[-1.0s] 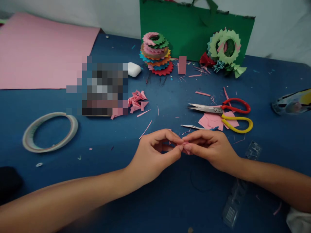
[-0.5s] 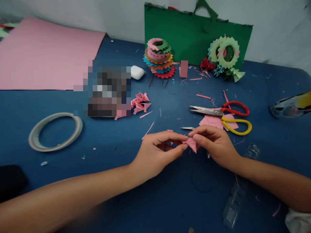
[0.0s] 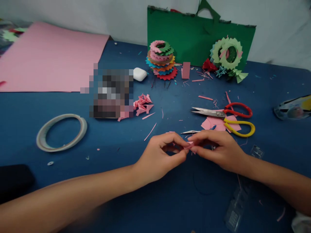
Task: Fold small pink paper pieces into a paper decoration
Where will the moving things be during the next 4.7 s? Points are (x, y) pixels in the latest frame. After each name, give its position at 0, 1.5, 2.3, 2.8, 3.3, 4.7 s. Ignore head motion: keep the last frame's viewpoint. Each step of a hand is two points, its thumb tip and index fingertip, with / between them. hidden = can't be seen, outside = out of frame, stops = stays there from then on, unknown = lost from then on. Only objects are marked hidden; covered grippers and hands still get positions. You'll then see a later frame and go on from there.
small folded pink paper piece: (190, 146) (193, 158) (197, 175) (199, 174) (199, 181) (194, 163)
left hand: (188, 152)/(190, 149) (186, 157)/(194, 154) (192, 182)/(200, 175) (196, 188)/(194, 183) (197, 175)/(192, 190) (184, 167)/(192, 161)
right hand: (193, 151)/(188, 143) (204, 155)/(197, 157) (207, 178)/(201, 177) (210, 179)/(205, 179) (210, 168)/(209, 183) (201, 165)/(200, 164)

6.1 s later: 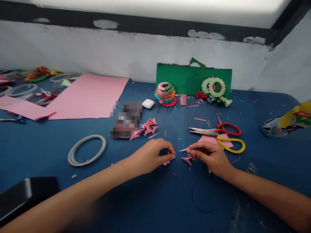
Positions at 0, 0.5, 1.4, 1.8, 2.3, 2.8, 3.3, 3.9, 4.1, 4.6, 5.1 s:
small folded pink paper piece: (190, 151) (194, 152) (189, 156) (190, 154) (187, 156) (186, 156) (189, 155) (187, 176) (188, 176) (186, 180) (188, 179)
interlocked pink paper pieces: (169, 160) (162, 163) (180, 158) (183, 158) (181, 161) (181, 162) (182, 156) (182, 168) (182, 168) (181, 172) (181, 170)
left hand: (174, 155)/(175, 156) (163, 160)/(165, 164) (183, 157)/(181, 158) (181, 160)/(185, 156) (181, 160)/(188, 156) (179, 162)/(191, 156) (179, 157)/(186, 153) (180, 177)/(192, 188) (180, 178)/(190, 187) (181, 185)/(183, 195) (180, 180)/(180, 187)
right hand: (191, 154)/(188, 149) (195, 158)/(194, 148) (191, 160)/(190, 157) (193, 157)/(191, 154) (188, 158)/(188, 156) (187, 163)/(188, 156) (190, 163)/(186, 152) (196, 184)/(185, 184) (199, 182)/(186, 182) (193, 179)/(189, 185) (196, 175)/(191, 180)

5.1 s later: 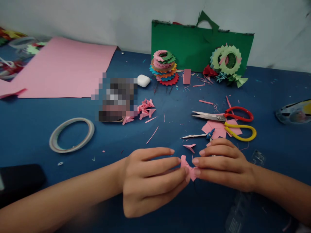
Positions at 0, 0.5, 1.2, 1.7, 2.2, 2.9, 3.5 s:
small folded pink paper piece: (192, 173) (195, 148) (190, 148) (183, 136) (183, 134) hidden hidden
interlocked pink paper pieces: (184, 163) (188, 149) (185, 148) (177, 134) (175, 140) (181, 148) (182, 150)
small folded pink paper triangle: (190, 148) (190, 148) (190, 148) (190, 148) (191, 143) stops
left hand: (183, 174)/(183, 182) (182, 154)/(189, 154) (185, 150)/(192, 147) (183, 135)/(184, 135) (182, 134)/(183, 129) (184, 142)/(188, 139) (184, 147)/(190, 144)
right hand: (203, 170)/(196, 174) (195, 155)/(189, 145) (192, 149)/(186, 153) (199, 137)/(194, 138) (194, 146)/(190, 142) (196, 140)/(189, 137) (197, 143)/(190, 141)

